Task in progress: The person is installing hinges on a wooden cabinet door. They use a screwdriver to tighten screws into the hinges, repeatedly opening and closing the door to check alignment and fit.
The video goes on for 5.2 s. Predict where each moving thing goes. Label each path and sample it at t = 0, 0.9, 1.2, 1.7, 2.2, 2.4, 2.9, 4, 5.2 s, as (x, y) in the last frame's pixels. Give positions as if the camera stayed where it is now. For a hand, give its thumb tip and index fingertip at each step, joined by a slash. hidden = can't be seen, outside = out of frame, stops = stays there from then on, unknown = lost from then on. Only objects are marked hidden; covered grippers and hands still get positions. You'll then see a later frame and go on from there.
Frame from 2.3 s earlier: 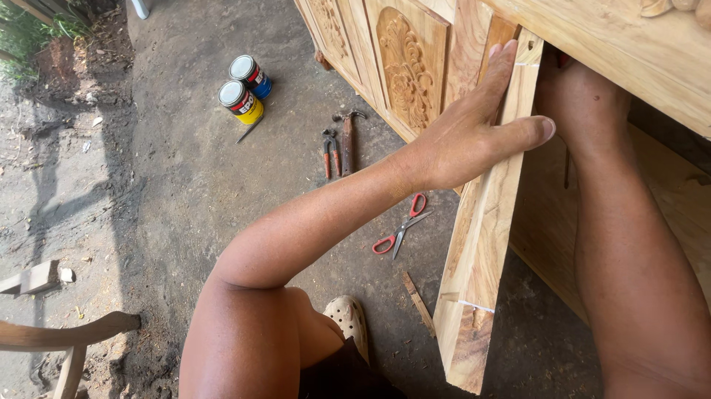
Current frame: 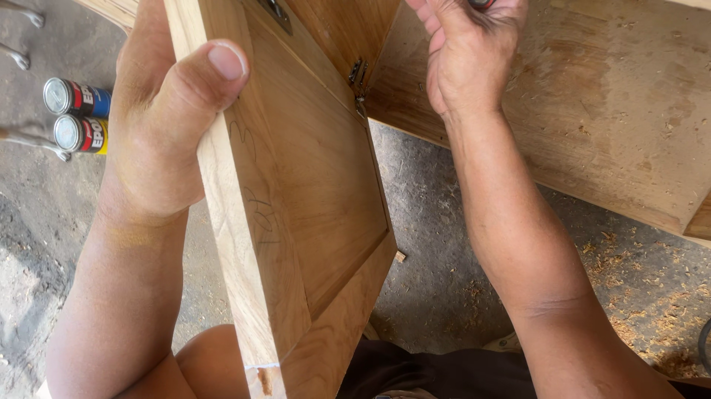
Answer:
wooden cabinet door: (298, 194) (298, 201) (298, 201) (298, 197) (293, 187) (288, 182) (292, 182) (298, 167) (297, 169)
red-handled screwdriver: (478, 3) (397, 8) outside outside outside outside outside outside outside
left hand: (224, 72)/outside (113, 43)/(149, 43) (72, 113)/(78, 115) outside outside outside (220, 2)/outside (202, 9)/outside (204, 7)/outside
right hand: outside (419, 31)/outside (406, 28)/outside (418, 6)/outside (411, 19)/outside (401, 30)/outside (405, 32)/outside (387, 38)/(374, 3) (403, 25)/outside

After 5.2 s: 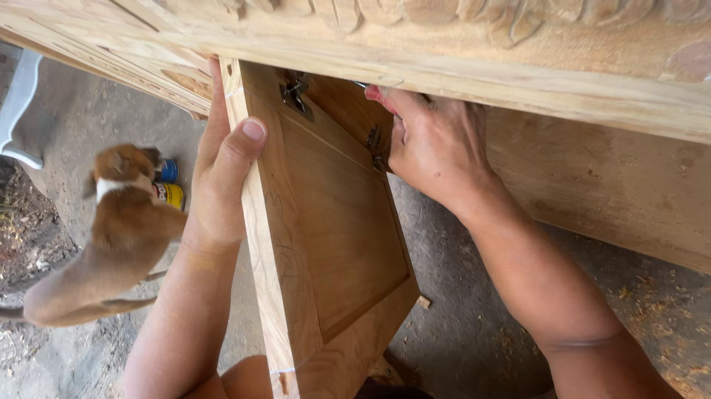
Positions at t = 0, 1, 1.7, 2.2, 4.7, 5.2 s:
wooden cabinet door: (317, 227) (324, 222) (316, 232) (315, 233) (323, 245) (323, 244)
red-handled screwdriver: (375, 93) (389, 89) (400, 86) (393, 86) hidden (460, 153)
left hand: (257, 130)/(225, 50) (266, 119)/(221, 59) (252, 130)/(251, 66) (253, 134)/(248, 66) (260, 126)/(276, 106) (252, 147)/(274, 130)
right hand: (400, 112)/(380, 82) (421, 102)/(424, 101) (413, 104)/(429, 91) (435, 88)/(426, 93) unknown

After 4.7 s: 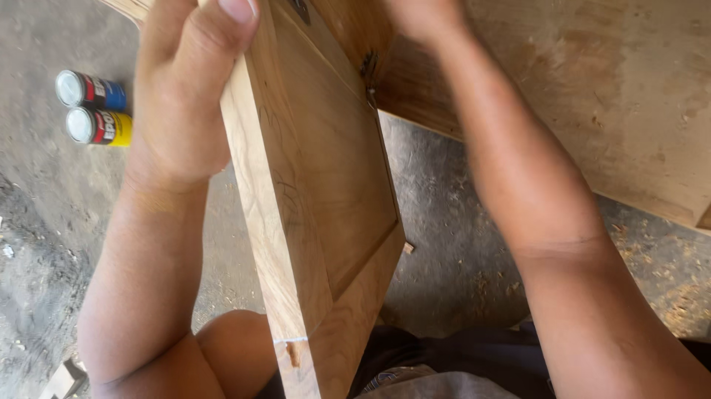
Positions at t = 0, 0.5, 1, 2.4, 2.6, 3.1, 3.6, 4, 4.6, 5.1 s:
wooden cabinet door: (317, 183) (320, 182) (308, 173) (320, 168) (321, 168) (319, 168) (314, 170) (315, 172) (319, 171) (320, 174)
red-handled screwdriver: hidden (466, 86) (495, 12) (381, 7) (380, 14) outside outside stops
left hand: (239, 2)/outside (228, 39)/(256, 22) (211, 20)/outside (238, 28)/outside (237, 24)/outside outside outside outside (256, 7)/outside (256, 20)/outside

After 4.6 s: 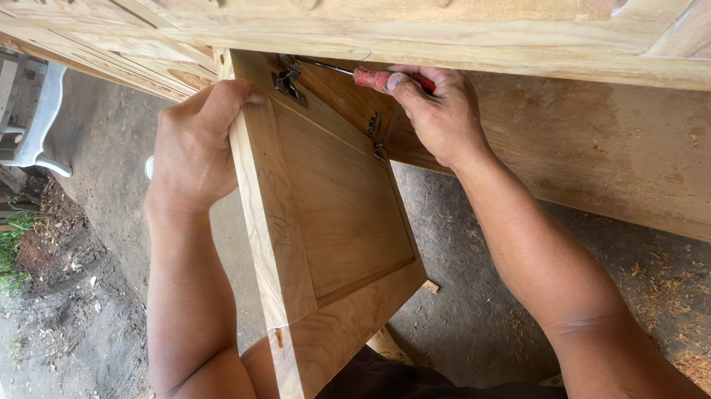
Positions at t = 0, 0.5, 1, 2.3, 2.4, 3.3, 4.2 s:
left hand: (266, 102)/(257, 93) (265, 111)/(250, 92) (267, 112)/(249, 94) (238, 109)/(243, 102) (240, 103)/(244, 99) (242, 87)/(241, 89) (250, 102)/(239, 101)
right hand: (393, 78)/(384, 79) (392, 89)/(379, 68) (392, 90)/(394, 89) (395, 70)/(401, 74) (387, 57)/(394, 53) (388, 96)/(385, 82) (390, 85)/(397, 74)

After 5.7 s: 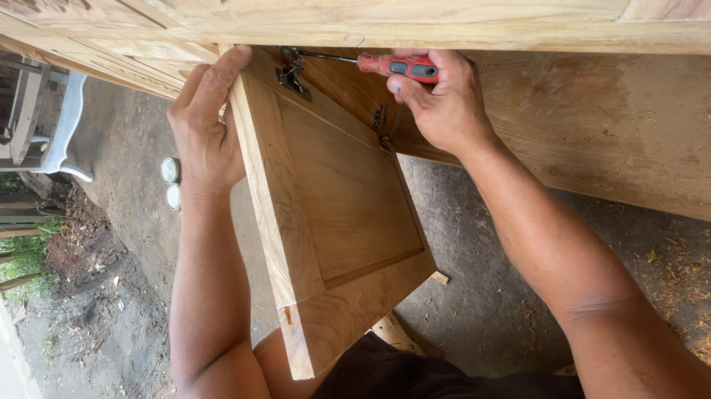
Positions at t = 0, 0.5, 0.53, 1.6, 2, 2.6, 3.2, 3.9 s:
red-handled screwdriver: (371, 63) (374, 61) (374, 63) (370, 70) (371, 68) (371, 73) (367, 75) (362, 84)
left hand: (243, 83)/(244, 52) (201, 85)/(223, 60) (205, 86)/(230, 63) (242, 89)/(248, 100) (233, 83)/(145, 22) (234, 91)/(137, 28) (233, 83)/(141, 23) (240, 74)/(151, 18)
right hand: (389, 69)/(400, 58) (402, 58)/(402, 68) (404, 60)/(403, 69) (401, 65)/(401, 66) (404, 65)/(403, 60) (398, 78)/(405, 68) (384, 87)/(384, 72) (379, 86)/(362, 77)

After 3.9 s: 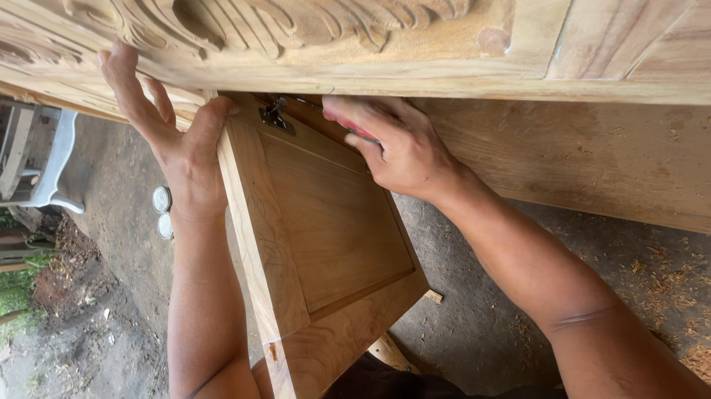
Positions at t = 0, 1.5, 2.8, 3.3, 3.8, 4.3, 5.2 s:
wooden cabinet door: (317, 235) (315, 236) (317, 240) (318, 237) (320, 236) (314, 231) (327, 207)
red-handled screwdriver: (342, 119) (298, 105) hidden hidden hidden (435, 149) hidden
left hand: (226, 114)/(140, 70) (238, 115)/(215, 98) (243, 147)/(249, 119) (243, 150)/(236, 100) (242, 147)/(233, 93) (246, 139)/(248, 99) (235, 115)/(220, 87)
right hand: (358, 120)/(342, 113) (287, 105)/(285, 94) (290, 100)/(289, 80) (286, 106)/(288, 88) (333, 104)/(336, 104) (434, 153)/(432, 146) (387, 298)/(362, 238)

